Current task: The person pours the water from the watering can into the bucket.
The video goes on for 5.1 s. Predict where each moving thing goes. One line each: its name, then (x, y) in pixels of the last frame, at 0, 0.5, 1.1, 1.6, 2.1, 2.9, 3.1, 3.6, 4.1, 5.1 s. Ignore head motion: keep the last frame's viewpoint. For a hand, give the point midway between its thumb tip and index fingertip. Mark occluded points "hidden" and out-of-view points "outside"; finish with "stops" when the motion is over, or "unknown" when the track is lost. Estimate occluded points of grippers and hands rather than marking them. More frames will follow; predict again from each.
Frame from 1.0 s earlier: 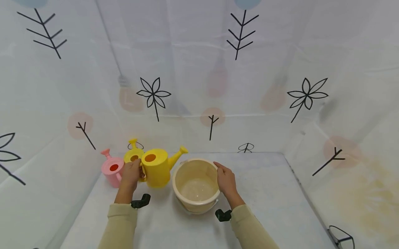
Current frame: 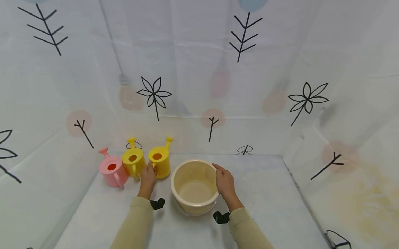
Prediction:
left hand: (157, 166) (158, 170) (156, 171) (147, 170) (138, 171) (141, 167) (142, 167) (140, 167) (140, 170) (135, 168)

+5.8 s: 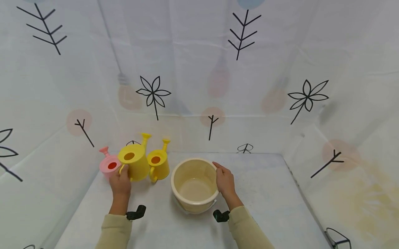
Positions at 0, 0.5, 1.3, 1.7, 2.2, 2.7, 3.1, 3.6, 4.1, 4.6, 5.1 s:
yellow watering can: (134, 163) (140, 167) (153, 175) stops
left hand: (131, 170) (131, 173) (139, 176) (141, 176) (142, 176) (144, 174) (147, 172) (150, 170) stops

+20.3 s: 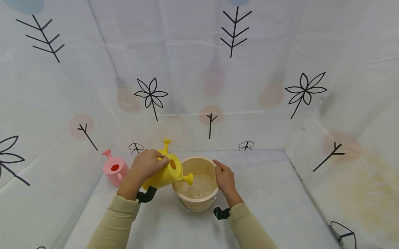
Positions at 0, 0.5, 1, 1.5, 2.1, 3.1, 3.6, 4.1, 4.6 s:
yellow watering can: (163, 173) (164, 173) (164, 173) (165, 173) (165, 172) (162, 174) (157, 176) (154, 179) (151, 181)
left hand: (168, 164) (169, 163) (171, 162) (172, 163) (173, 163) (165, 165) (155, 168) (148, 174) (140, 179)

